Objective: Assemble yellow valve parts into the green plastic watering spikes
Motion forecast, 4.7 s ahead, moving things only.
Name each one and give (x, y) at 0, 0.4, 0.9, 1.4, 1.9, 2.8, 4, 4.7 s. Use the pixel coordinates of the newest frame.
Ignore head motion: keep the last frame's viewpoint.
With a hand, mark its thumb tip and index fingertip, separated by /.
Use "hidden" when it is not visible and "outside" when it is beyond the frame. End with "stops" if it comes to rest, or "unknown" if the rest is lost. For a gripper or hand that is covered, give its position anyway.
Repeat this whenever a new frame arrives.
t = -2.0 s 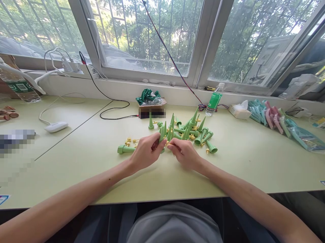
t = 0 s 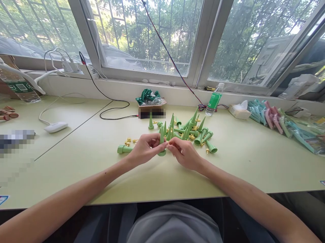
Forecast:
green plastic watering spike: (162, 142) (162, 142) (162, 142) (163, 142) (163, 145) (143, 129) stops
small yellow valve: (168, 145) (168, 146) (168, 146) (168, 146) (169, 148) hidden (152, 133) (151, 134)
green plastic watering spike: (160, 125) (160, 125) (160, 125) (160, 125) (160, 125) (160, 125) (161, 125) (164, 117)
left hand: (170, 144)/(165, 147) (169, 143)/(166, 146) (169, 144)/(165, 147) (169, 143)/(162, 149) (168, 148)/(165, 150) (147, 129)/(143, 134) (149, 132)/(147, 135) (149, 132)/(147, 137)
right hand: (168, 146)/(170, 151) (168, 147)/(169, 151) (168, 147)/(173, 152) (169, 146)/(174, 152) (169, 147)/(173, 152) (164, 154)/(174, 162) (160, 127)/(162, 123) (159, 111)/(159, 108)

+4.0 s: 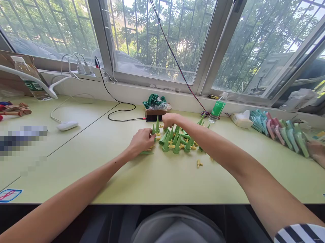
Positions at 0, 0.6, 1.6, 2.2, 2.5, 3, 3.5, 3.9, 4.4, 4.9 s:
green plastic watering spike: (166, 128) (170, 121) hidden (166, 156) (168, 156) (174, 155) (175, 154) (180, 156) stops
green plastic watering spike: (144, 153) (144, 153) (144, 153) (144, 153) (144, 153) (151, 156) (157, 159) (155, 157) (151, 156) (146, 156)
left hand: (155, 135)/(153, 138) (155, 135)/(152, 140) (147, 137)/(149, 134) (150, 148)/(146, 145) (151, 156)/(151, 148) (155, 158)/(157, 157) (162, 161)/(161, 151) (160, 157)/(159, 152) (171, 158)/(168, 155) (177, 162)/(172, 164)
right hand: (165, 131)/(167, 127) (166, 115)/(165, 112) (157, 145)/(146, 145) (173, 165)/(166, 164) (178, 165)/(173, 164) (184, 160)/(181, 162) (185, 157)/(181, 157) (186, 129)/(184, 126) (179, 123)/(177, 124) (186, 122)/(183, 126)

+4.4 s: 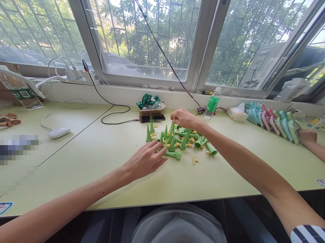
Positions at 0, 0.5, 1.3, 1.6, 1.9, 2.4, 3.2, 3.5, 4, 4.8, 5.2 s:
green plastic watering spike: (144, 158) (139, 158) stops
green plastic watering spike: hidden hidden hidden hidden (169, 131) (165, 127) (183, 136) (178, 146) (172, 148) (168, 154) (167, 152)
left hand: (167, 158)/(164, 155) (173, 162)/(168, 164) (173, 162)/(169, 166) (174, 163)/(170, 167) (174, 164)/(170, 168) (174, 165)/(169, 170) (175, 163)/(167, 168) (174, 161)/(166, 164) (170, 150)/(166, 152) (169, 153)/(162, 158) (168, 153)/(161, 158)
right hand: (174, 122)/(172, 123) (181, 120)/(178, 125) (168, 128)/(161, 131) (168, 133)/(163, 131) (167, 136)/(164, 133) (161, 124)/(160, 122) (184, 127)/(194, 137) (184, 144)/(191, 147) (174, 163)/(181, 156) (189, 143)/(192, 149) (179, 156)/(181, 153)

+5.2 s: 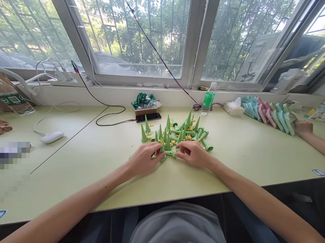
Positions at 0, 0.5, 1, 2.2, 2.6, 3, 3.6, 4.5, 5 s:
green plastic watering spike: (170, 153) (169, 153) (169, 152) (168, 151) (168, 150) (168, 147) (167, 146) hidden hidden
green plastic watering spike: (163, 151) (162, 150) (162, 150) (162, 149) (160, 147) (159, 147) (154, 137) (149, 132) (147, 131)
left hand: (164, 152)/(157, 158) (165, 155)/(159, 153) (164, 156)/(159, 151) (165, 156)/(159, 155) (164, 155)/(161, 154) (163, 151)/(160, 152) (158, 142)/(154, 144) (155, 136)/(151, 138) (155, 135)/(151, 136)
right hand: (175, 154)/(177, 152) (175, 154)/(171, 149) (172, 156)/(166, 147) (166, 154)/(160, 146) (169, 154)/(163, 148) (172, 150)/(168, 149) (171, 148)/(167, 148) (153, 156)/(155, 156) (157, 156)/(157, 156)

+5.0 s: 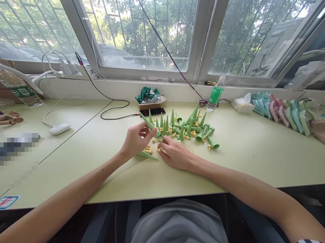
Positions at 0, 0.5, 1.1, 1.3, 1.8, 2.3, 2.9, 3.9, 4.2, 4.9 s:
green plastic watering spike: (151, 126) (151, 127) (151, 127) (152, 128) (155, 131) (158, 132) (161, 136) (162, 138) (162, 137) (161, 140)
small yellow valve: (159, 149) (159, 150) (160, 151) (162, 147) (169, 135) (167, 138) (167, 137) (167, 138) (167, 138) (166, 143)
left hand: (158, 130)/(154, 131) (157, 127)/(157, 131) (157, 126)/(156, 130) (157, 127)/(156, 130) (159, 133)/(160, 134) (161, 136)/(162, 138) (162, 140)/(162, 143) (163, 142)/(165, 141) stops
right hand: (160, 151)/(160, 151) (159, 150)/(160, 152) (161, 152)/(162, 153) (162, 149)/(162, 152) (174, 133)/(170, 137) (170, 136)/(168, 140) (171, 136)/(169, 142) (168, 137)/(169, 139) (168, 137)/(168, 139) (166, 141)/(171, 149)

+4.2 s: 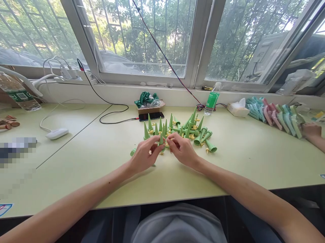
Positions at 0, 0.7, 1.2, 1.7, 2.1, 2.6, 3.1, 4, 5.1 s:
green plastic watering spike: (161, 141) (160, 144) (162, 145) (164, 147) stops
small yellow valve: (166, 142) (165, 147) (169, 148) (170, 150) stops
green plastic watering spike: (178, 124) (178, 124) (178, 124) (178, 124) (177, 124) (177, 124) (176, 124) (169, 110) (178, 120)
left hand: (163, 145)/(163, 144) (162, 147)/(163, 146) (163, 149)/(163, 149) (164, 152)/(165, 152) (165, 152)/(167, 152) stops
right hand: (168, 141)/(167, 143) (166, 144)/(170, 153) (171, 133)/(181, 144) (174, 116)/(176, 113) (171, 124)/(173, 122) (170, 128)/(170, 122) (171, 125)/(173, 123) (175, 118)/(173, 114) (184, 120)/(180, 120)

